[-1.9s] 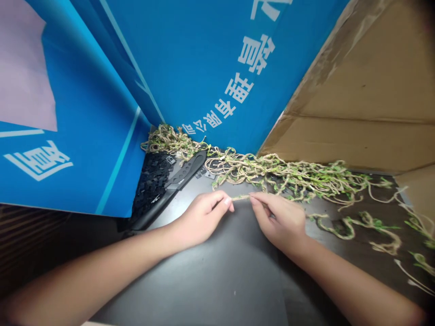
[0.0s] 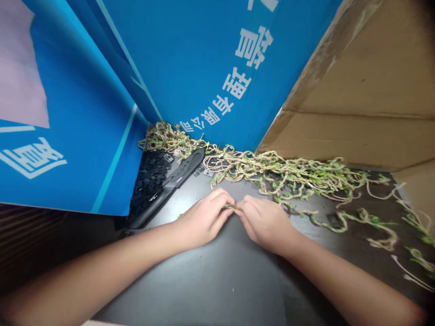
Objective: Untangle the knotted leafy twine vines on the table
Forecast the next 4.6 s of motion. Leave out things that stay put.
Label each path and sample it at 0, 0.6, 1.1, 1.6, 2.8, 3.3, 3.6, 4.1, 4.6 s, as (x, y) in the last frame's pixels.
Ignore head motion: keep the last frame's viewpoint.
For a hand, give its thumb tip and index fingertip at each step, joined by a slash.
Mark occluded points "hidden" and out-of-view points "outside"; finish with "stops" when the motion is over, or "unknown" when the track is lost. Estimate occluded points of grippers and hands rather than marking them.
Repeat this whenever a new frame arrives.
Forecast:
leafy twine strand: (299, 213) (299, 213) (298, 212) (297, 213) (296, 212) (294, 210) (293, 207) stops
left hand: (231, 211)/(234, 211) (230, 213)/(231, 216) (229, 214)/(226, 217) (233, 212)/(232, 214) (230, 214)/(233, 207) (230, 212)/(230, 212) (231, 212)/(228, 212) (230, 214)/(226, 215) (233, 215)/(232, 214)

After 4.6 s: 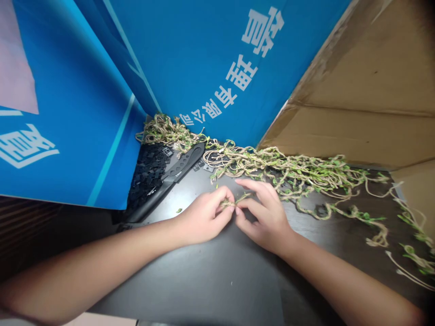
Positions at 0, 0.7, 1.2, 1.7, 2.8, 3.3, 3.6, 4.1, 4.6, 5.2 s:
left hand: (233, 210)/(232, 209) (237, 205)/(233, 209) (244, 207)/(234, 211) (238, 200)/(233, 206) (235, 202)/(232, 205) (231, 210)/(229, 209) (227, 210)/(223, 211) (227, 205)/(221, 205) (226, 206)/(220, 206) (227, 202)/(221, 203)

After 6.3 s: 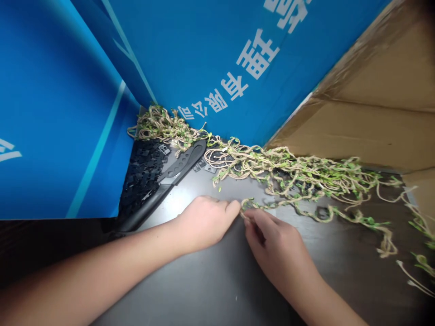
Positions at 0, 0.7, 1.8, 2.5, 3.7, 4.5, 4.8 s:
right hand: (252, 222)/(245, 220) (246, 220)/(242, 217) (252, 223)/(241, 213) (249, 221)/(241, 214) (247, 217)/(247, 214) (256, 222)/(244, 211) (243, 222)/(244, 214)

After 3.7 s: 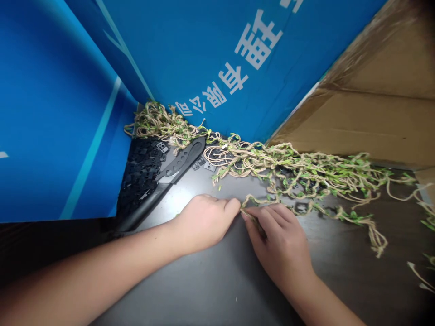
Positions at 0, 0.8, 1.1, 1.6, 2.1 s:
right hand: (247, 217)/(246, 214) (256, 223)/(243, 211) (242, 222)/(243, 214) (251, 222)/(241, 212) (247, 219)/(243, 216)

